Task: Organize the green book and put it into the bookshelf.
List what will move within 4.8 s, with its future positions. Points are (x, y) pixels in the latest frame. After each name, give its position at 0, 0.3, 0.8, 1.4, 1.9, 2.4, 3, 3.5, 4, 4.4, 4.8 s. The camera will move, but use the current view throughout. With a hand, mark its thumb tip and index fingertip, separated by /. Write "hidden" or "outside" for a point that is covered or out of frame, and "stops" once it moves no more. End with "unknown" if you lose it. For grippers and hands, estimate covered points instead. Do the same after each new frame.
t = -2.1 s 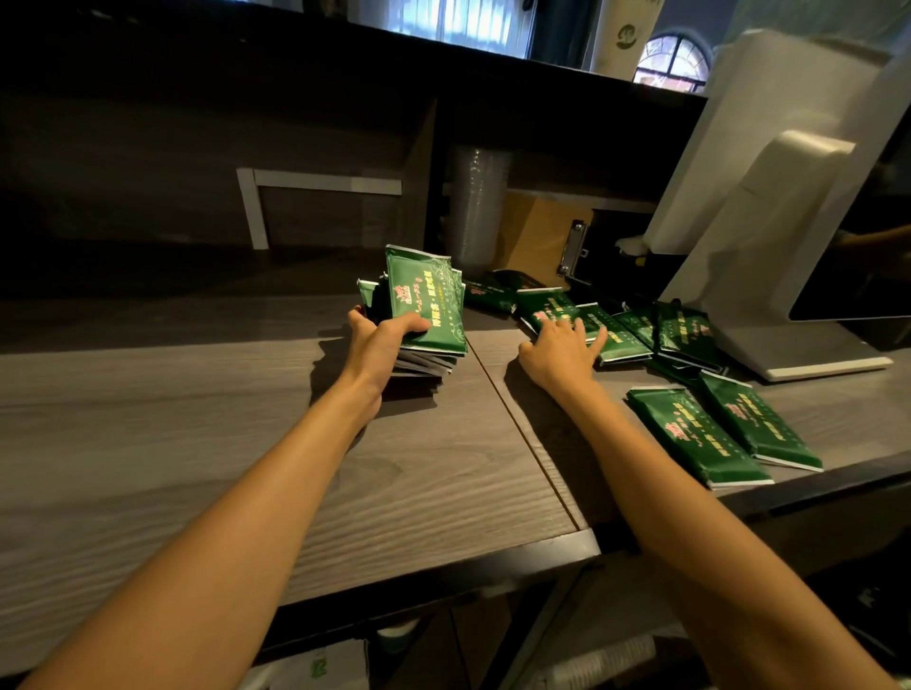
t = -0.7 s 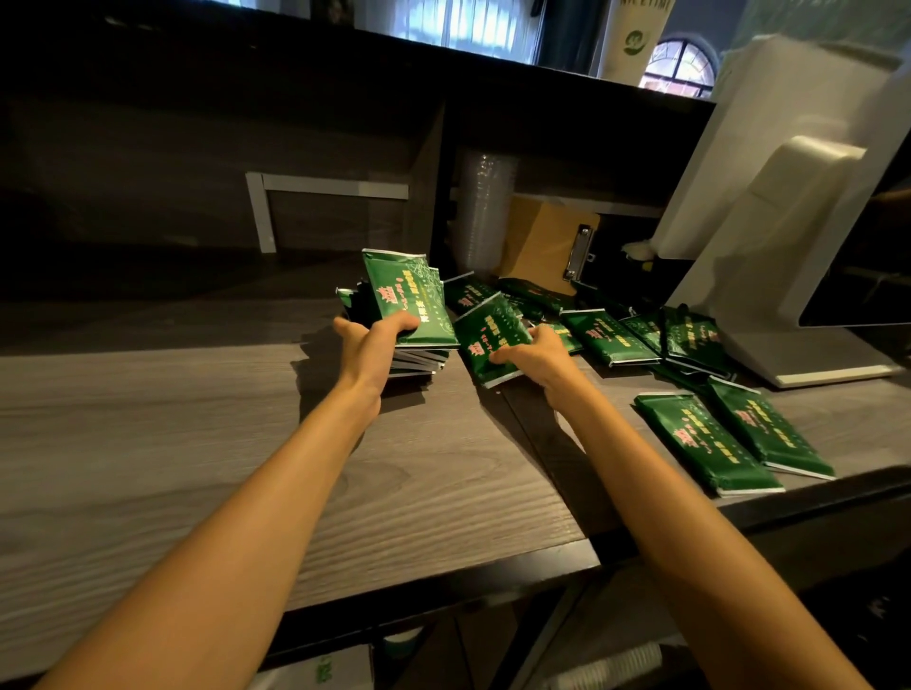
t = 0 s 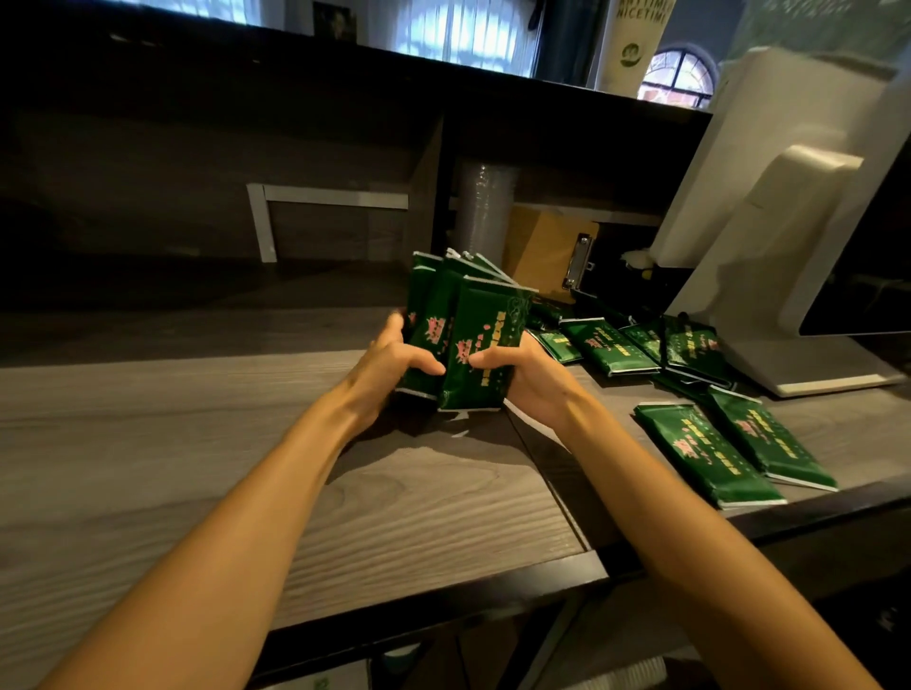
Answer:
stack of green packets: (431, 320) (441, 334) (446, 341) (457, 345) (439, 340) (431, 344) (412, 336) (395, 327) (401, 323) (437, 338) (448, 350)
green packet: (484, 344) (469, 355) (457, 364) (460, 362) (440, 320) (431, 323) (415, 319) (400, 315) hidden hidden hidden
green packet: (609, 347) (609, 347) (609, 347) (609, 347) (609, 347) (588, 340) (519, 352) (500, 334) (459, 328) (470, 359) (454, 375)
left hand: (447, 378)/(439, 321) (464, 354)/(426, 284) (471, 339)/(406, 274) (453, 385)/(449, 324) (443, 328)/(456, 327) (431, 327)/(444, 333) (422, 326)/(422, 328) (415, 315)/(384, 321) (433, 340)/(397, 315) (440, 363)/(421, 286) (462, 378)/(402, 277)
right hand: (467, 371)/(453, 324) (450, 386)/(451, 319) (478, 372)/(473, 298) (477, 391)/(462, 326) (465, 347)/(450, 335) (537, 360)/(563, 347) (517, 355)/(558, 356) (508, 342)/(517, 327) (451, 364)/(462, 325) (456, 387)/(456, 330) (470, 397)/(456, 323)

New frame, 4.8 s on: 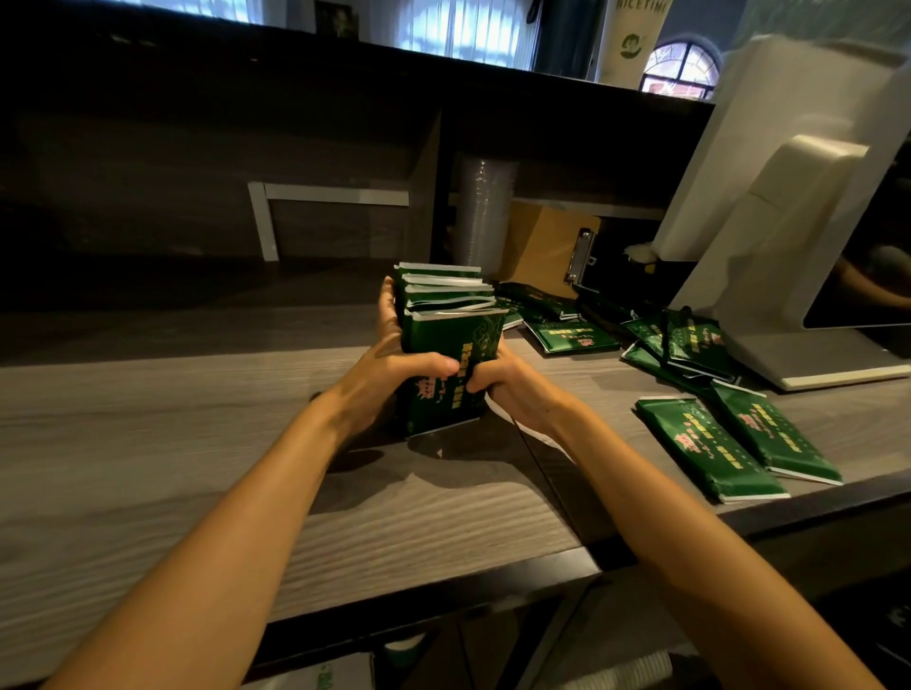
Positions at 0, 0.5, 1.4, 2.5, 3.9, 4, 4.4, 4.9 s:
stack of green packets: (447, 346) (446, 347) (385, 330) hidden hidden hidden hidden hidden
green packet: (451, 370) (447, 366) (367, 294) hidden hidden hidden hidden hidden
left hand: (459, 373)/(400, 273) (447, 389)/(429, 329) (380, 304)/(396, 311) unknown
right hand: (469, 392)/(456, 318) (465, 401)/(449, 335) (481, 324)/(461, 334) unknown

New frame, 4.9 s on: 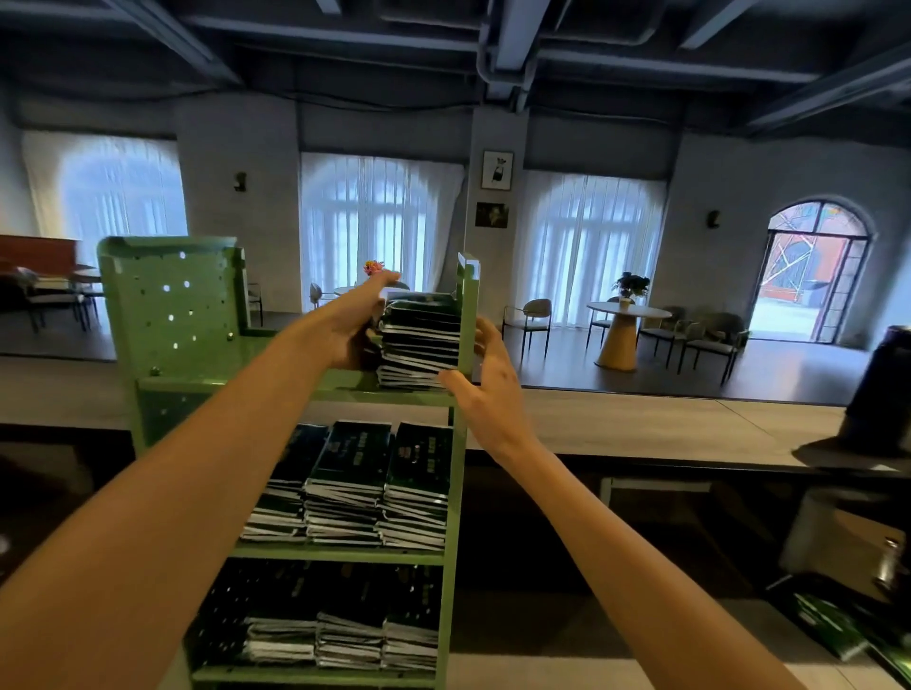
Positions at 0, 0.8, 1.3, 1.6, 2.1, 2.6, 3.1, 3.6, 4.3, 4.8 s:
green packet: (820, 617) (820, 617) (820, 617) (820, 617) (818, 615) (775, 641) (767, 663) (772, 641) (769, 658) (769, 656)
green packet: outside outside outside outside outside outside outside outside outside (907, 670)
left hand: (411, 279)/(414, 327) (393, 360)/(391, 344) (686, 552)/(676, 534) (814, 612)/(789, 595) (799, 654)/(782, 645) (767, 660)/(763, 653) (768, 674)/(739, 638) (792, 665)/(756, 649) (787, 668)/(769, 649) (783, 668)/(764, 647)
right hand: (432, 365)/(455, 315) (478, 403)/(481, 387) (703, 565)/(691, 547) (850, 647)/(846, 645) (837, 668)/(834, 635) (828, 675)/(804, 662) (798, 683)/(815, 672) (824, 679)/(811, 662) (852, 674)/(861, 656) (853, 669)/(869, 651)

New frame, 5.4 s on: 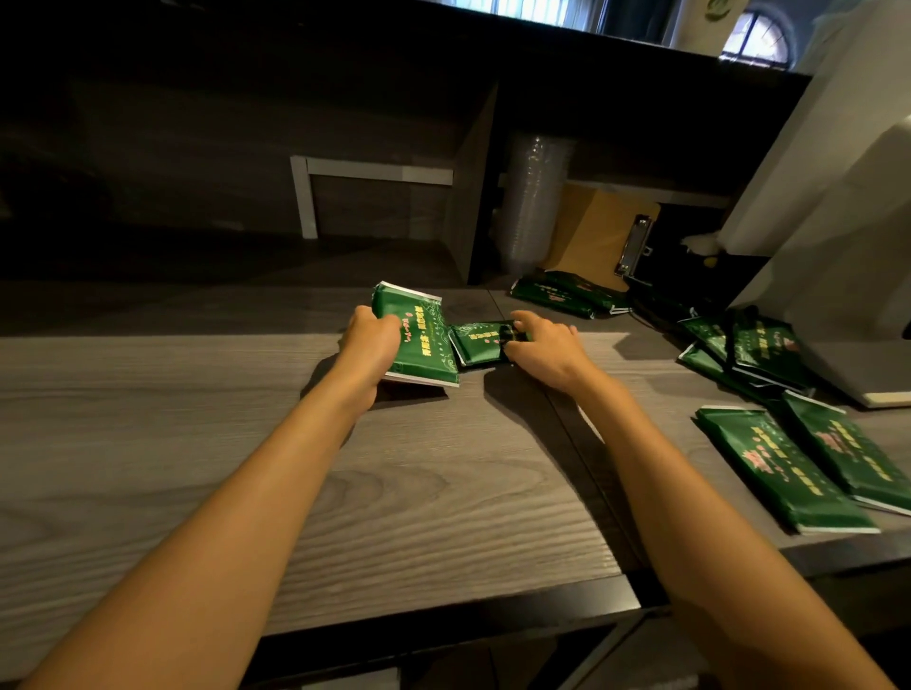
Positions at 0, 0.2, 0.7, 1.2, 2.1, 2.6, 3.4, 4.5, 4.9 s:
green packet: (417, 336) (411, 334) (404, 330) (397, 322) hidden hidden hidden hidden hidden
green packet: (487, 343) (479, 335) (475, 330) (504, 280) (520, 332) (527, 354) (427, 329) hidden hidden
green packet: (781, 468) (781, 468) (781, 468) (781, 468) (781, 468) (705, 428) (511, 364) (473, 337) (591, 359)
left hand: (388, 319)/(391, 315) (384, 318)/(382, 312) (387, 319)/(381, 305) (384, 319)/(373, 301) (508, 331)/(493, 315) (515, 354)/(498, 337) (413, 326)/(400, 318) (466, 340)/(435, 325) (589, 358)/(557, 342)
right hand: (505, 344)/(512, 307) (482, 338)/(516, 308) (477, 344)/(531, 323) (509, 311)/(510, 295) (616, 381)/(634, 357) (625, 416)/(628, 403) (506, 364)/(550, 360) (506, 350)/(512, 331) (693, 393)/(747, 370)

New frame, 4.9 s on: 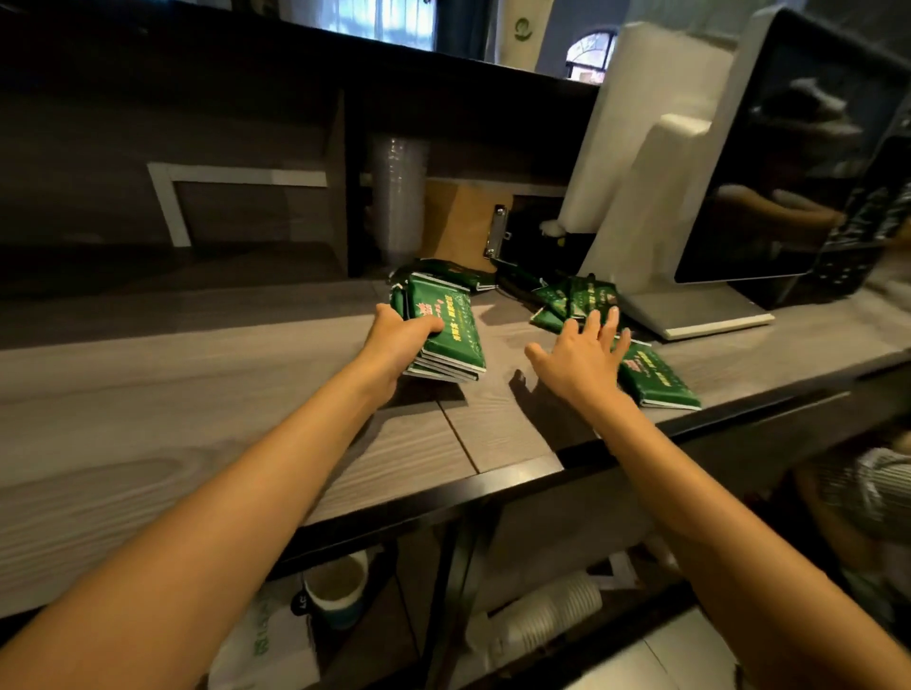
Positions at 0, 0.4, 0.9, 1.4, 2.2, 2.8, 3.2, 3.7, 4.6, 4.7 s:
green packet: (446, 323) (481, 333) (361, 311) (340, 308) hidden hidden hidden hidden hidden hidden
green packet: (658, 377) (611, 366) (445, 352) (442, 315) (376, 301) (470, 296) (442, 295) (332, 297) (296, 302) (292, 302)
green packet: (592, 297) (592, 297) (592, 297) (592, 297) (592, 297) (592, 297) (539, 303) (404, 323) (385, 324) (390, 300)
left hand: (440, 321)/(418, 313) (474, 331)/(450, 320) (354, 311)/(328, 299) (335, 308)/(305, 297) (359, 291)/(335, 303) (463, 294)/(423, 290) (436, 297)/(410, 295) (328, 298)/(297, 299) (290, 306)/(267, 307) (287, 305)/(258, 306)
right hand: (532, 342)/(573, 319) (542, 365)/(577, 360) (441, 350)/(463, 326) (453, 313)/(467, 299) (387, 313)/(401, 297) (541, 316)/(572, 284) (502, 331)/(500, 318) (407, 336)/(390, 321) (409, 314)/(410, 313) (413, 313)/(418, 302)

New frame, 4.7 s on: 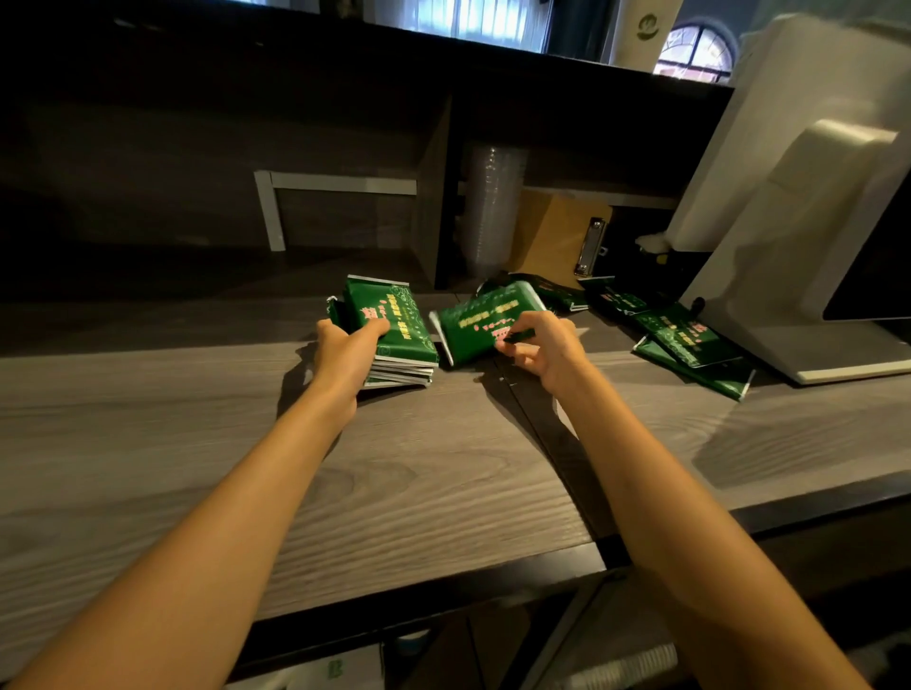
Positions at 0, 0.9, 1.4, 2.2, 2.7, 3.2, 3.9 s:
green packet: (390, 320) (363, 320) hidden hidden hidden hidden hidden
green packet: (488, 322) (437, 308) (393, 307) (555, 302) (516, 315) (402, 320) (366, 320)
green packet: (689, 336) (689, 336) (689, 336) (689, 336) (585, 335) (512, 339) (472, 361)
left hand: (384, 322)/(354, 321) (366, 327)/(323, 327) (383, 302)/(347, 318) (565, 309)/(526, 308) (526, 321)/(490, 322) (413, 326)/(392, 327) (373, 322)/(375, 325)
right hand: (512, 337)/(516, 324) (454, 343)/(474, 304) (407, 351)/(436, 325) (631, 350)/(663, 323) (572, 356)/(589, 328) (503, 357)/(529, 331) (498, 350)/(481, 346)

